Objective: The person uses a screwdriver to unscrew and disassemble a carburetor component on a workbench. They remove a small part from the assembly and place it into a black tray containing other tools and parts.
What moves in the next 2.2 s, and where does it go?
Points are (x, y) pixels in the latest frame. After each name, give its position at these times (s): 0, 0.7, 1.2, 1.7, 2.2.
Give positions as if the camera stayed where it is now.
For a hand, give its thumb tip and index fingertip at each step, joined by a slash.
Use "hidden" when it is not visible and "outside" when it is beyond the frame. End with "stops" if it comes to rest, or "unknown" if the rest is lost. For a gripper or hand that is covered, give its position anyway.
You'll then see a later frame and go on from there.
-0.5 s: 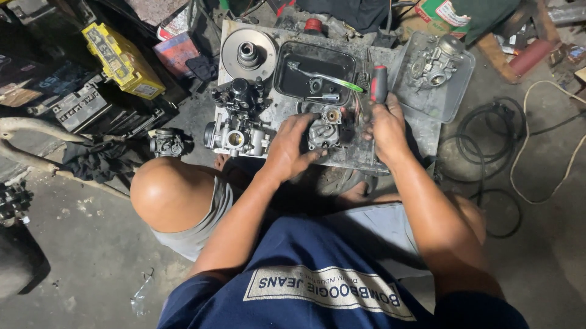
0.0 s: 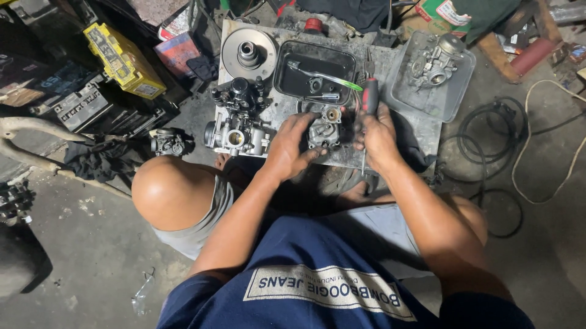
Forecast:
screwdriver with red and black handle: (370, 104) (352, 106) (340, 108) (327, 111) (333, 106)
right hand: (363, 111)/(366, 105) (341, 117)/(345, 120) (315, 137)/(339, 113) (316, 134)/(335, 107) (318, 129)/(339, 105)

